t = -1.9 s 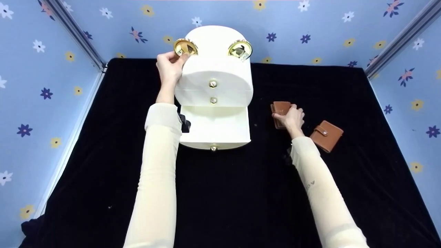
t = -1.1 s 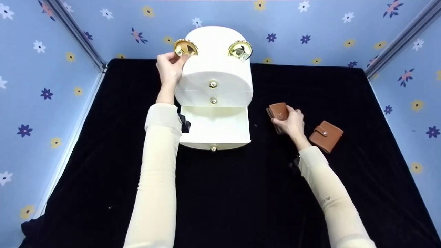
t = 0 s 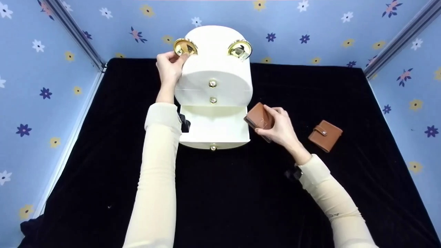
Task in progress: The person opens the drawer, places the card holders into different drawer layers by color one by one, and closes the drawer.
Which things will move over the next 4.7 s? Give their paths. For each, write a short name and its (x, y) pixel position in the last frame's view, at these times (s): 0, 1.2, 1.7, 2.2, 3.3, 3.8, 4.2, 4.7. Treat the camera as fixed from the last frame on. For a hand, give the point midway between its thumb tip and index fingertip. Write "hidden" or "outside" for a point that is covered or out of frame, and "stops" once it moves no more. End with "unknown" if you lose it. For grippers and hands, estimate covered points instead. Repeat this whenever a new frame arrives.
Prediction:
plain brown leather card holder: (260, 121) (219, 122) (217, 133) stops
right hand: (255, 114) (214, 119) (208, 119) (213, 120) (250, 122) (275, 122) (295, 122) (316, 127)

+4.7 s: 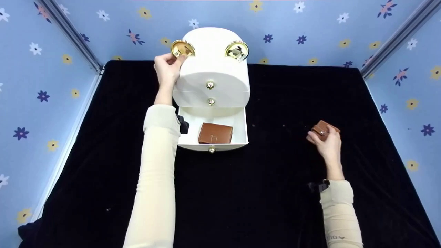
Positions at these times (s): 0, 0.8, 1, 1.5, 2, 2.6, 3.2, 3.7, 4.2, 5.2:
brown card holder with snap strap: (324, 134) (324, 135) (324, 135) (323, 134) (324, 135) (322, 136) (313, 136) (299, 135) (280, 132) (238, 125)
right hand: (314, 127) (323, 128) (322, 127) (319, 127) (319, 129) (317, 131) (309, 128) (296, 127) (276, 125) (235, 121)

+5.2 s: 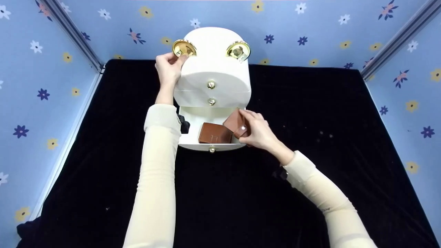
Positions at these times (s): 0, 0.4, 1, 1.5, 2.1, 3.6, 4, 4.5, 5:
brown card holder with snap strap: (238, 125) (226, 124) (219, 127) stops
right hand: (235, 121) (223, 119) (215, 121) (210, 125) (204, 140) (206, 154) (204, 153) (204, 151) (204, 148)

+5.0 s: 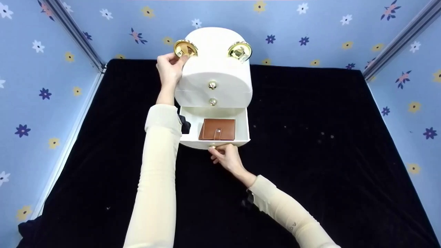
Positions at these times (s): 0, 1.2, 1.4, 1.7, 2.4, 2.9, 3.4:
brown card holder with snap strap: (219, 130) (219, 117) (219, 115) (218, 114) hidden hidden hidden
white drawer with gold knob: (214, 127) (214, 120) (214, 119) (214, 117) (214, 114) stops
right hand: (205, 148) (205, 132) (205, 130) (205, 126) (205, 119) (205, 116) (206, 115)

